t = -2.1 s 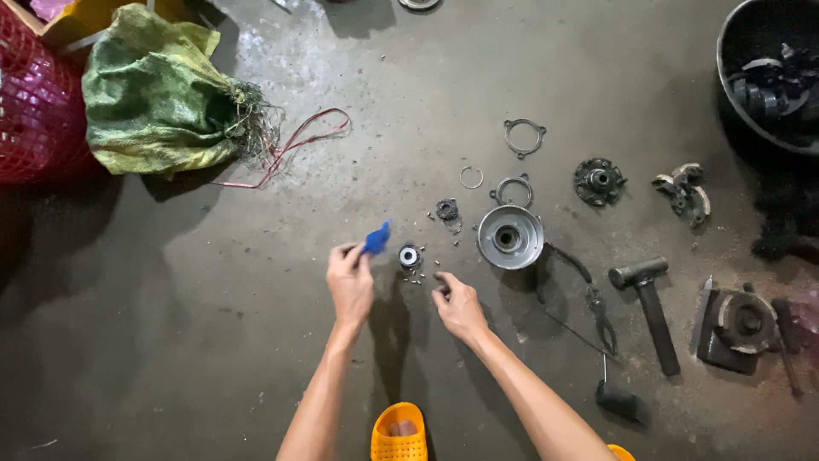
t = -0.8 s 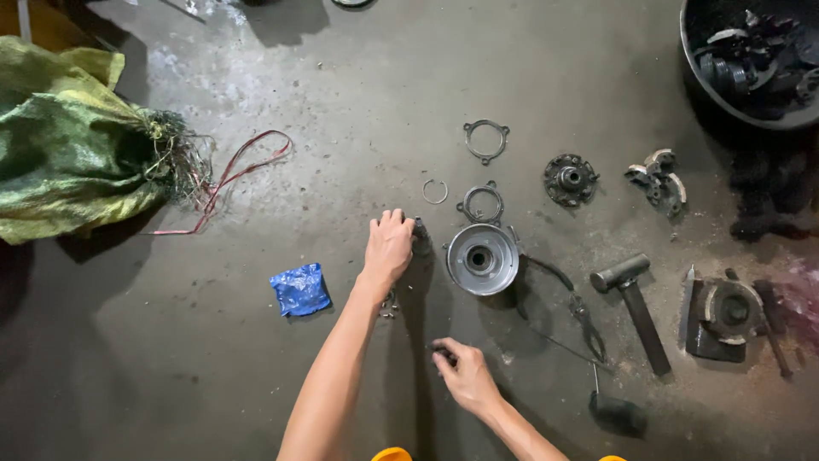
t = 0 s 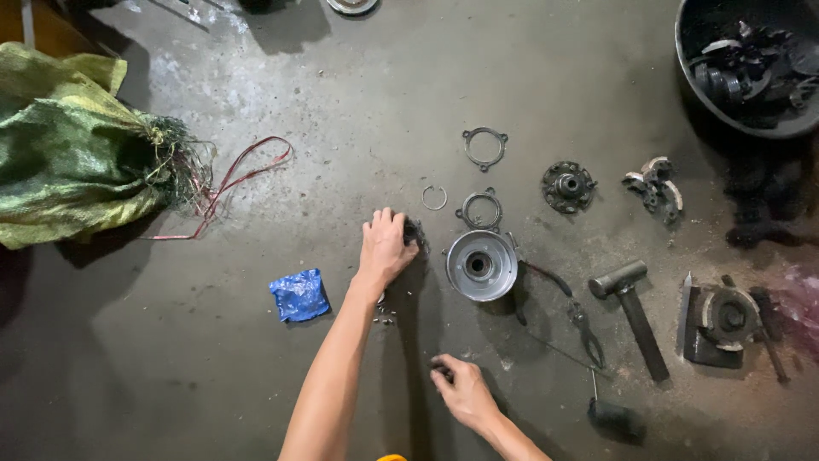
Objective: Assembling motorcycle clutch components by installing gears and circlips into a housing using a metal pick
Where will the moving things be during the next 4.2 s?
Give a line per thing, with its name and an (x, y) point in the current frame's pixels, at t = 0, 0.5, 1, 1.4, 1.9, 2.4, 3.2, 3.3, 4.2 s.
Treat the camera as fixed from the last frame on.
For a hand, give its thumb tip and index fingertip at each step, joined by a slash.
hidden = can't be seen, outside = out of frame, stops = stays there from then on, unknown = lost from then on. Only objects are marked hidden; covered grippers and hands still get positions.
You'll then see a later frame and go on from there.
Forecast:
small dark toothed gear: (411, 235) (411, 235) (411, 235) (420, 228) (405, 237) (408, 242) (424, 249) (421, 250) hidden
black roller cage ring: (411, 228) (421, 228) (398, 218) (395, 218) stops
left hand: (410, 241)/(404, 223) (404, 227)/(399, 212) (403, 230)/(388, 208) (413, 242)/(411, 228) (410, 252)/(406, 224) (415, 257)/(409, 234) (418, 255)/(422, 243) (415, 253)/(416, 242) (437, 235)/(441, 242)
right hand: (437, 376)/(433, 366) (438, 376)/(433, 368) (440, 381)/(435, 372) (438, 380)/(433, 371) (450, 280)/(443, 271) (421, 249)/(421, 246) (426, 257)/(428, 257) (433, 249)/(434, 247) (457, 244)/(456, 239)

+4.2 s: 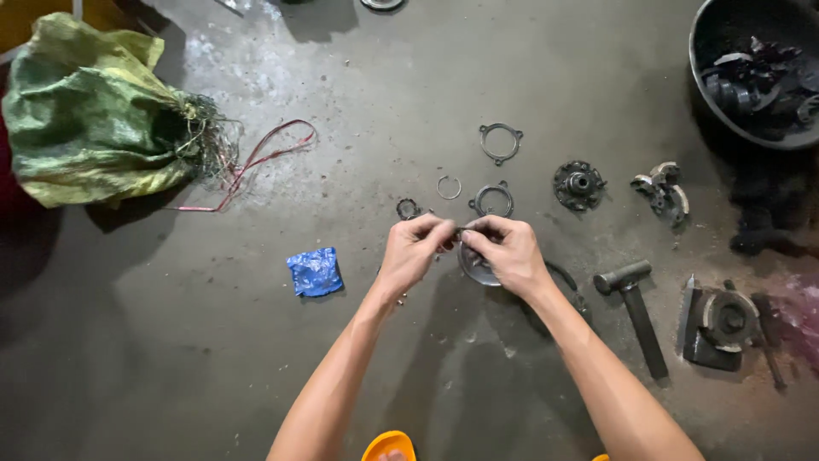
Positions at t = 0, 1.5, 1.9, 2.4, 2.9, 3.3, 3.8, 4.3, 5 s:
silver toothed clutch hub: hidden (390, 262) (374, 254) (421, 263) (441, 262) (445, 259) (444, 264) (435, 262) (420, 244)
thin dark circlip: (457, 233) (381, 232) stops
left hand: (448, 226)/(451, 232) (388, 275)/(391, 251) (364, 255)/(367, 242) (407, 267)/(414, 253) (428, 267)/(435, 251) (434, 267)/(438, 248) (441, 269)/(439, 254) (427, 265)/(433, 254) (415, 266)/(411, 237)
right hand: (467, 235)/(465, 231) (471, 255)/(468, 249) (468, 257)/(465, 252) (479, 248)/(475, 242) (455, 264)/(458, 260) (453, 262)/(461, 244) (454, 266)/(454, 254) (449, 261)/(447, 257) (440, 250)/(437, 251)

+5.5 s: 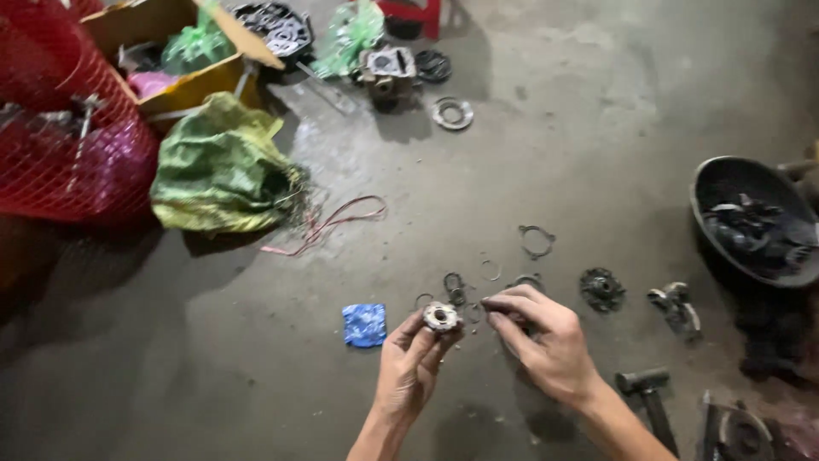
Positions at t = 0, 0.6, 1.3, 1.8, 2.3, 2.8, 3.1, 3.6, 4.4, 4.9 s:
silver toothed clutch hub: (442, 318) (431, 322) (441, 326) (473, 307) (521, 330) (519, 331) (520, 329) (518, 330) stops
left hand: (428, 333)/(436, 308) (420, 338)/(443, 318) (425, 339)/(444, 318) (457, 317)/(470, 308) (483, 351)/(480, 343) (478, 361)/(477, 354) (476, 361)/(475, 354) (473, 364)/(474, 356) (512, 370)/(497, 313) (517, 374)/(498, 312)
right hand: (490, 321)/(483, 305) (460, 342)/(441, 310) (467, 343)/(448, 300) (486, 323)/(486, 305) (529, 333)/(527, 322) (522, 332)/(520, 327) (524, 332)/(522, 324) (527, 330)/(522, 323) (519, 348)/(517, 345) (527, 344)/(524, 331)

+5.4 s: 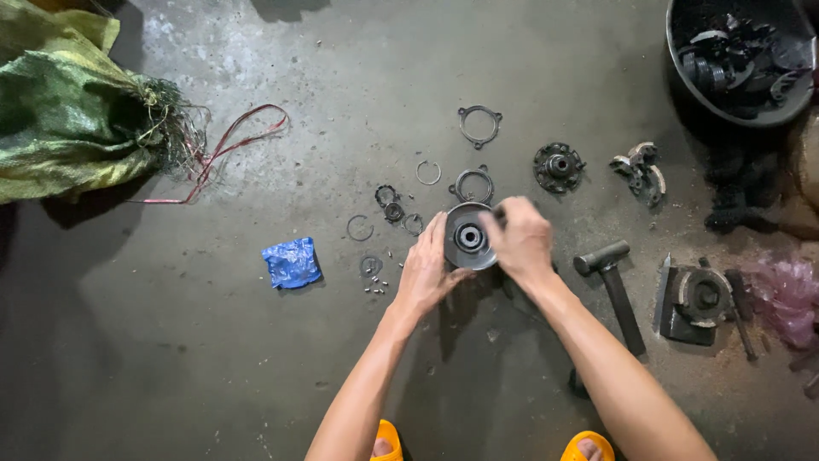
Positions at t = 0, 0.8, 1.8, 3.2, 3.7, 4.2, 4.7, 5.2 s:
silver clutch drum housing: (471, 237) (408, 248) (393, 265) (401, 312) (478, 231) (471, 231) (482, 226) (480, 245)
silver toothed clutch hub: (470, 237) (405, 248) (391, 266) (399, 309) (476, 231) (469, 233) (480, 228) (479, 244)
left hand: (472, 279)/(445, 214) (352, 249)/(382, 225) (345, 267)/(382, 261) (328, 303)/(387, 299) (450, 235)/(447, 224) (431, 237)/(430, 225) (367, 274)/(368, 268) (389, 275)/(383, 268)
right hand: (484, 223)/(498, 219) (446, 223)/(430, 206) (388, 277)/(392, 271) (432, 282)/(417, 262) (501, 237)/(500, 232) (493, 235)/(494, 232) (511, 223)/(508, 230) (552, 170)/(561, 166)

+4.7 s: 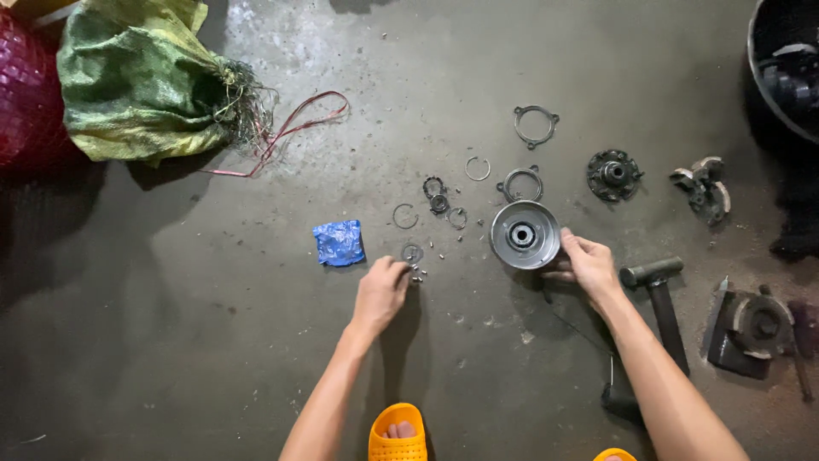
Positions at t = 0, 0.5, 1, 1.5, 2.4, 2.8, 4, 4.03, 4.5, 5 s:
silver clutch drum housing: (525, 234) (527, 255) stops
silver toothed clutch hub: (522, 236) (525, 254) stops
left hand: (406, 273)/(408, 267) (427, 276)/(423, 268) (503, 238)/(494, 211) (465, 275)/(458, 265) (404, 273)/(400, 269) (438, 279)/(435, 273) (397, 280)/(396, 276) (394, 281)/(394, 277) (401, 286)/(400, 281) (425, 289)/(419, 280)
right hand: (556, 233)/(551, 240) (611, 182)/(621, 179) (521, 246)/(519, 237) (532, 243)/(537, 235) (528, 239)/(535, 234) (560, 242)/(560, 234) (529, 252)/(537, 246) (528, 251)/(538, 246) (526, 243)/(530, 241) (551, 280)/(550, 273)

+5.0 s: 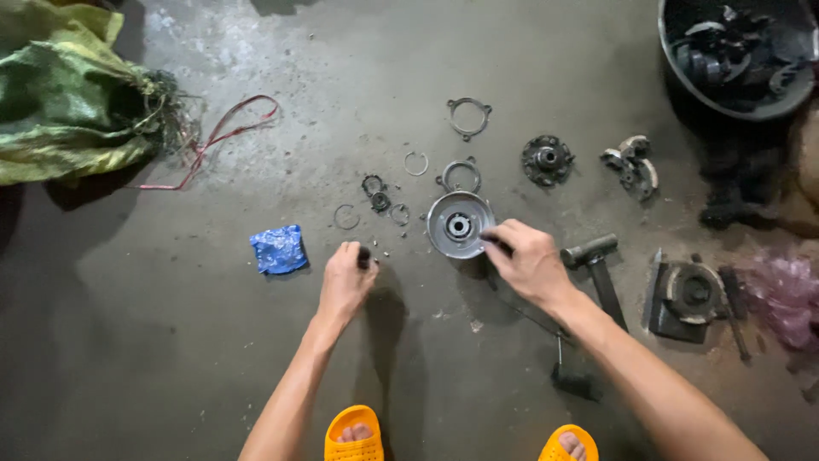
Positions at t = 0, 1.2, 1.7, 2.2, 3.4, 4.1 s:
left hand: (376, 267)/(369, 259) (348, 284)/(343, 275) (347, 281)/(345, 274) (364, 282)/(361, 277) (348, 270)/(345, 263) (357, 282)/(354, 279)
right hand: (485, 244)/(483, 237) (468, 227)/(475, 222) (472, 226)/(477, 222) (476, 220)/(481, 213) (452, 234)/(459, 229) (458, 227)/(466, 223)

